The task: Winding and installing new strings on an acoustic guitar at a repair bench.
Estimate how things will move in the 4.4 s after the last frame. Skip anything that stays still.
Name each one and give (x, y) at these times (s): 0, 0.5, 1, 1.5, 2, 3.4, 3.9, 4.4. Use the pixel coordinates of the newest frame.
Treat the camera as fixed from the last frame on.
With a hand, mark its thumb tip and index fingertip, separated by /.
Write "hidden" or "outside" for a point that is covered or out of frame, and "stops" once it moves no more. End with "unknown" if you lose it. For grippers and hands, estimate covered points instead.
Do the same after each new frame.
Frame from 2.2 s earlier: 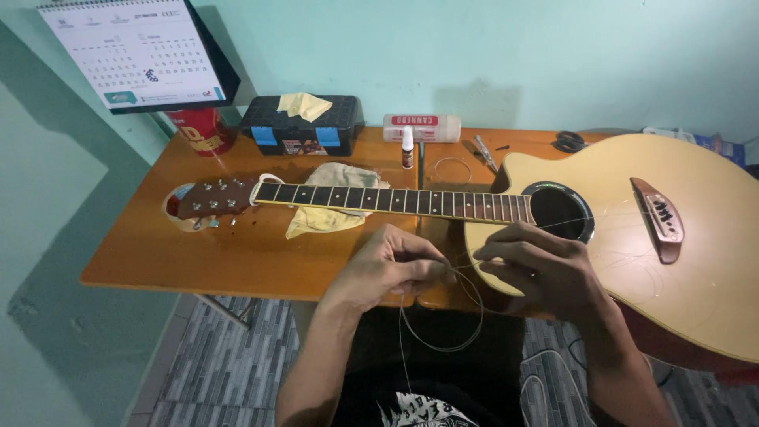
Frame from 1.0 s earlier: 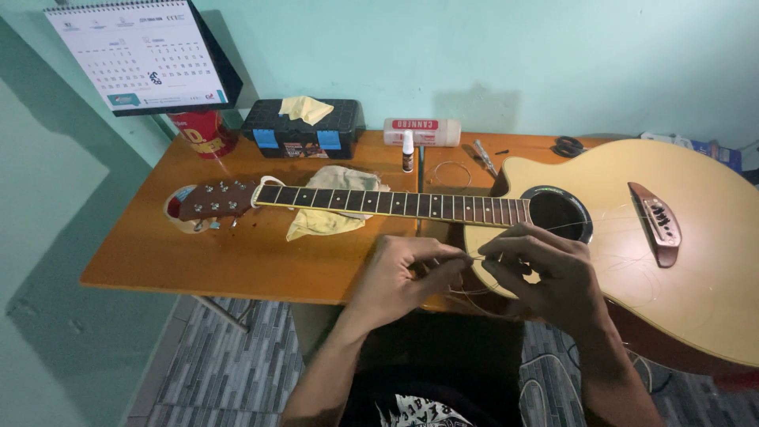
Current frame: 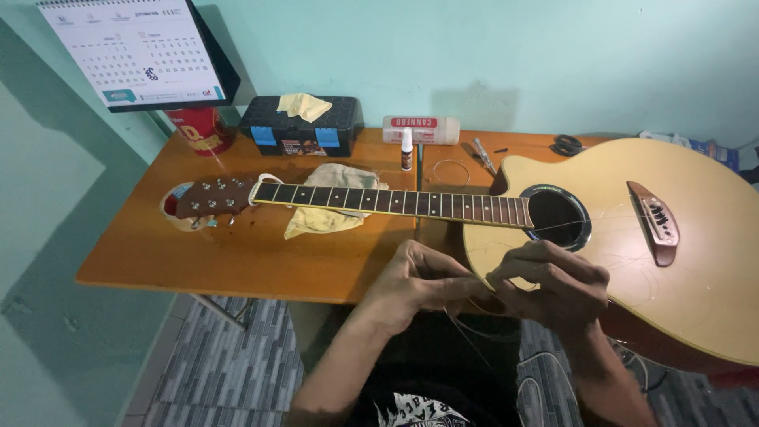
coiled metal guitar string: (484, 308) (487, 302) (469, 296) (459, 299) (481, 296) (489, 294) (481, 258) (498, 267)
left hand: (480, 287)/(482, 285) (485, 273)/(488, 266) (471, 278)/(477, 269) (478, 273)/(480, 270) (470, 275)/(480, 264) (476, 270)/(485, 273) (458, 241)/(468, 240) (476, 267)/(487, 270)
right hand: (491, 272)/(497, 278) (496, 259)/(497, 261) (490, 278)/(491, 276) (490, 287)/(486, 280) (492, 291)/(488, 256) (496, 268)/(490, 260) (520, 255)/(512, 243) (513, 244)/(508, 242)

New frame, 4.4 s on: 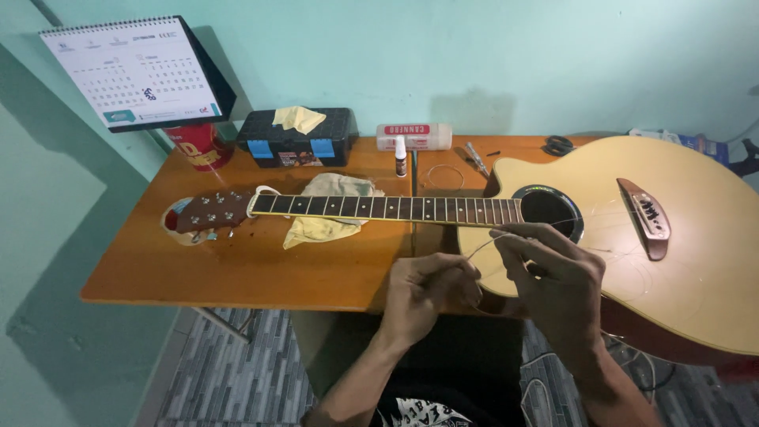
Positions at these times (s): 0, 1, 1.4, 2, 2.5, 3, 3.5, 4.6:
coiled metal guitar string: (489, 268) (475, 280) (486, 293) (488, 259) (489, 267) (473, 278) stops
left hand: (467, 270)/(478, 272) (457, 255)/(462, 243) (470, 259)/(477, 250) (455, 250)/(456, 230) (467, 264)/(473, 243) (469, 263)/(477, 261) (454, 252)/(466, 250) (449, 250)/(462, 231)
right hand: (502, 246)/(497, 244) (492, 271)/(494, 273) (500, 254)/(493, 240) (504, 252)/(497, 237) (510, 239)/(496, 234) (486, 257)/(482, 249) (478, 271)/(472, 268) (480, 259)/(476, 259)

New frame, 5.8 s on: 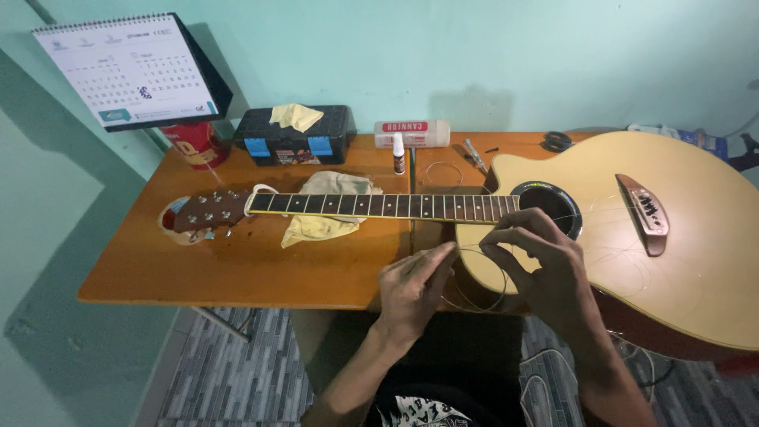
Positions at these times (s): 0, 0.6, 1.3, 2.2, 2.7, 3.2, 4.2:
coiled metal guitar string: (472, 280) (469, 291) (475, 277) (476, 295) (463, 313) (456, 312) (451, 322)
left hand: (451, 256)/(459, 244) (470, 268)/(473, 281) (456, 256)/(452, 243) (472, 268)/(476, 263) (468, 279)/(469, 277) (468, 282)/(469, 280) (456, 284)/(461, 283)
right hand: (486, 249)/(483, 242) (476, 262)/(474, 259) (478, 261)/(482, 239) (489, 255)/(479, 254) (489, 268)/(479, 270) (490, 280)/(479, 280) (491, 298)/(487, 287)

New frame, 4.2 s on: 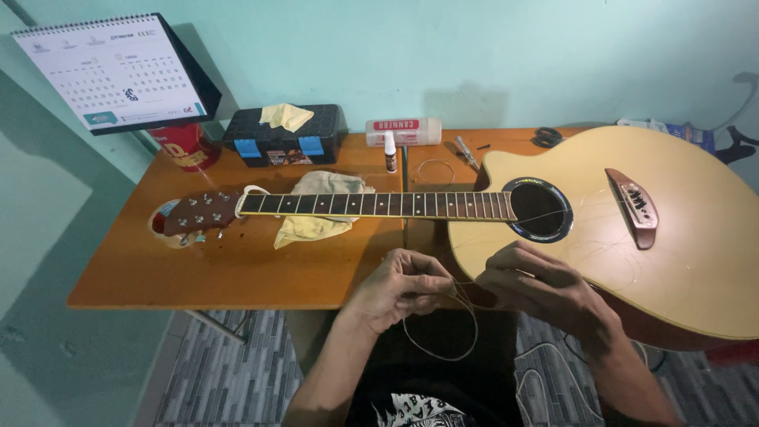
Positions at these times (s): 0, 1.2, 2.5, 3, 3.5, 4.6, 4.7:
coiled metal guitar string: (441, 320) (466, 291) (464, 285) (470, 278) (467, 286) stops
left hand: (446, 282)/(451, 282) (448, 277)/(453, 261) (454, 279)/(454, 260) (446, 265)/(440, 256) (447, 271)/(438, 264) (454, 276)/(453, 271) (460, 280)/(459, 271)
right hand: (480, 295)/(475, 285) (494, 265)/(473, 255) (479, 272)/(474, 268) (480, 263)/(476, 248) (482, 265)/(467, 247) (472, 268)/(459, 255) (471, 263)/(460, 259)

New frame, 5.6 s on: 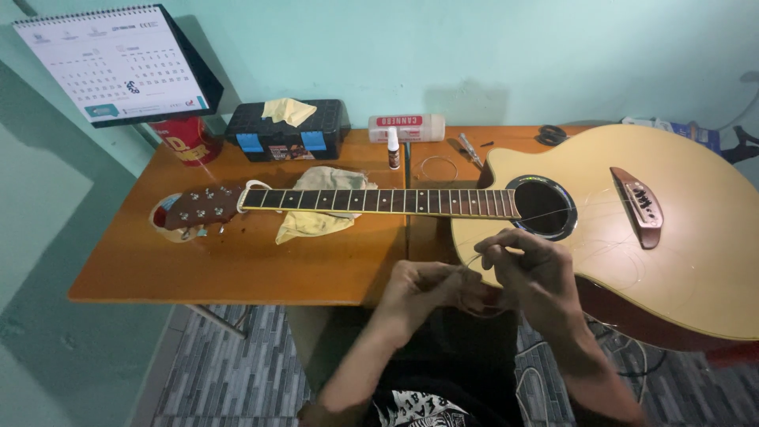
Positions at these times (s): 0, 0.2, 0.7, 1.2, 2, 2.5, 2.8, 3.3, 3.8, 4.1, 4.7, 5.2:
coiled metal guitar string: (484, 286) (481, 299) (478, 266) (472, 249) (474, 240) (485, 237) (477, 239) (467, 233) (465, 236) (469, 244) (465, 233) (474, 242)
left hand: (472, 283)/(481, 277) (456, 277)/(478, 289) (469, 273)/(468, 260) (457, 262)/(458, 253) (452, 262)/(457, 249) (456, 259)/(462, 248) (444, 254)/(446, 245) (433, 255)/(436, 249) (439, 254)/(441, 245) (437, 253)/(440, 246) (438, 251)/(440, 249) (452, 264)/(453, 258)
right hand: (493, 250)/(480, 255) (471, 272)/(459, 281) (496, 254)/(475, 220) (532, 254)/(509, 227) (510, 271)/(521, 239) (497, 264)/(494, 265) (503, 267)/(497, 252) (512, 255)/(509, 237) (512, 256)/(489, 228) (500, 250)/(509, 234) (521, 232)/(517, 222) (501, 243)/(488, 225)

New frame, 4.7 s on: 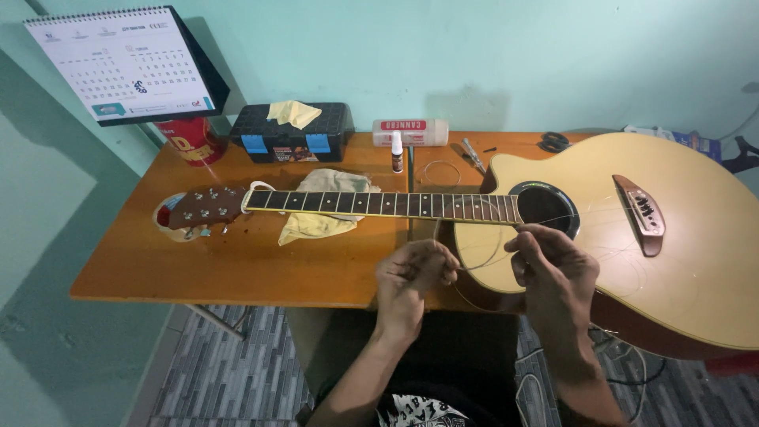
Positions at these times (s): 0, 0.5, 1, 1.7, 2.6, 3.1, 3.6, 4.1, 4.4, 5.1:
coiled metal guitar string: (467, 236) (476, 245) (476, 246) (472, 245) (477, 244) (477, 261) (476, 244) (472, 267) (471, 272) (469, 283)
left hand: (441, 254)/(443, 252) (455, 266)/(456, 261) (457, 267)/(459, 261) (445, 258)/(449, 253) (452, 265)/(461, 265) (446, 252)/(449, 248) (442, 250)/(447, 244) (472, 260)/(475, 238) (452, 249)/(457, 240) (452, 257)/(455, 256)
right hand: (523, 236)/(519, 226) (503, 247)/(491, 229) (499, 247)/(530, 204) (498, 250)/(493, 248) (505, 240)/(499, 223) (516, 269)/(525, 278) (519, 252)/(516, 228) (484, 259)/(475, 249) (475, 267)/(477, 244) (481, 265)/(464, 259)

